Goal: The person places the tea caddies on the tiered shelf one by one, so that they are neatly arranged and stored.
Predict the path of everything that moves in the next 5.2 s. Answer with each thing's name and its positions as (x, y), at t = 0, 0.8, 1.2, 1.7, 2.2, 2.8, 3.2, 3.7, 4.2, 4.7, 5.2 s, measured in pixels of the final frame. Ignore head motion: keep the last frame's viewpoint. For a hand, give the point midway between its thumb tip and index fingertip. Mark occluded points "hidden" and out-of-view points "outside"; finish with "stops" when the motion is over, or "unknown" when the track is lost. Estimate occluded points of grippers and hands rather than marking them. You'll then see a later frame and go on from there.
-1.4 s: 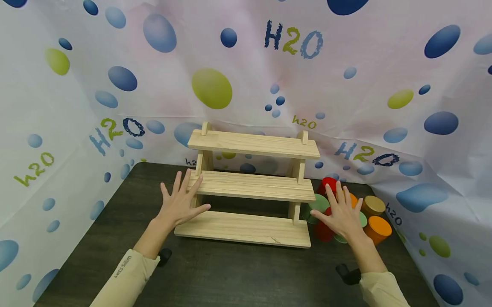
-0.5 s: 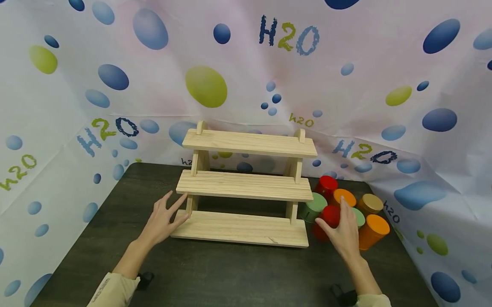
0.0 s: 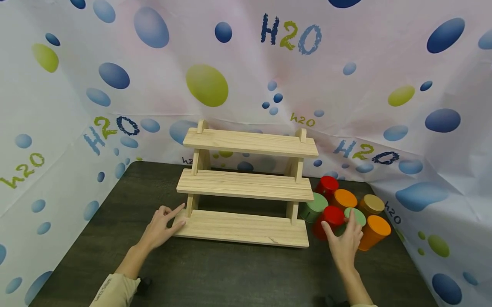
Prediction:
red tea caddy: (328, 223) (329, 223) (327, 225) (326, 224) (323, 224) (322, 224) (323, 223) (325, 218) (306, 218) (282, 218) (259, 218)
right hand: (337, 217) (336, 217) (333, 219) (332, 220) (328, 220) (329, 218) (330, 216) (332, 211) (311, 211) (286, 211) (262, 209)

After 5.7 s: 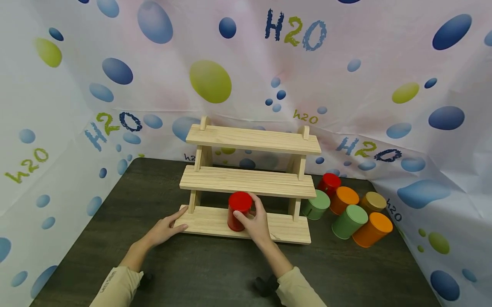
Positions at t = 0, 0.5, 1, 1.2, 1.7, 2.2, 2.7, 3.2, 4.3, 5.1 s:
red tea caddy: (239, 211) (221, 210) (210, 208) (207, 208) (202, 209) stops
right hand: (240, 202) (221, 201) (209, 199) (206, 198) (200, 199) (200, 199) (206, 200) (224, 200) (268, 203) (302, 207)

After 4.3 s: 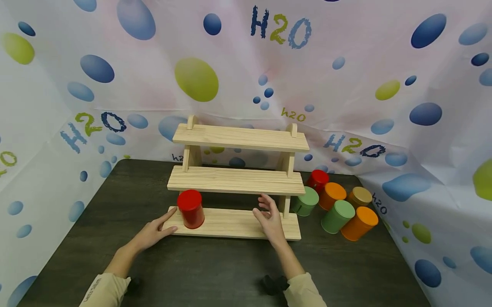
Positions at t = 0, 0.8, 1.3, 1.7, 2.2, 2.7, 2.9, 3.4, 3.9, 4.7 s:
right hand: (258, 202) (291, 204) (314, 208) (330, 213) (345, 216) (346, 214) (344, 214) (343, 210) (339, 211) (339, 203)

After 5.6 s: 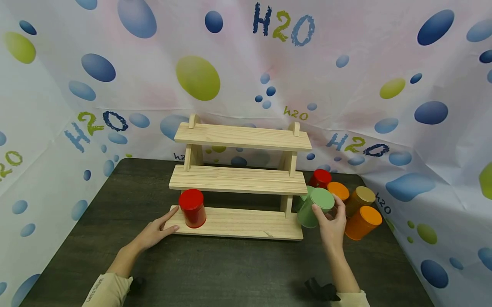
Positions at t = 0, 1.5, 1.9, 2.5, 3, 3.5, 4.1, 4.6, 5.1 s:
green tea caddy: (317, 208) (255, 206) (243, 208) (226, 209) (221, 210) stops
right hand: (323, 199) (257, 198) (244, 199) (226, 201) (221, 201) (220, 201) (219, 202) (223, 203) (232, 204)

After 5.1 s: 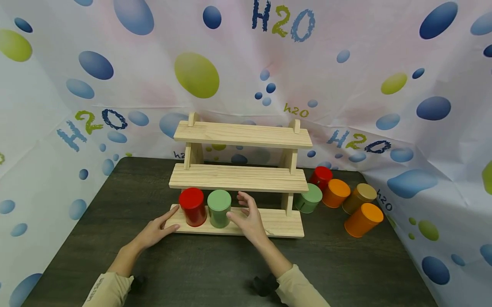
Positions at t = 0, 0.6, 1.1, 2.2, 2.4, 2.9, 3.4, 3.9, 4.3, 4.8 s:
orange tea caddy: (364, 220) (364, 220) (364, 220) (364, 220) (364, 220) (364, 220) (366, 219) (366, 219) (364, 219) (357, 211)
right hand: (233, 203) (252, 206) (278, 202) (332, 204) (339, 206) (362, 212) (378, 214) (374, 212) (374, 211) (368, 204)

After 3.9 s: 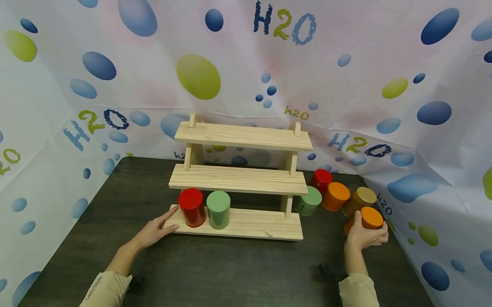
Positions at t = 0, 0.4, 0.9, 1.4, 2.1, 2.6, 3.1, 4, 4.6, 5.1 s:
orange tea caddy: (365, 223) (364, 222) (356, 214) (334, 207) (294, 199) (264, 204) (250, 209) (244, 212) stops
right hand: (373, 216) (373, 215) (367, 207) (344, 199) (300, 191) (267, 195) (251, 201) (244, 205) (244, 205) (256, 207)

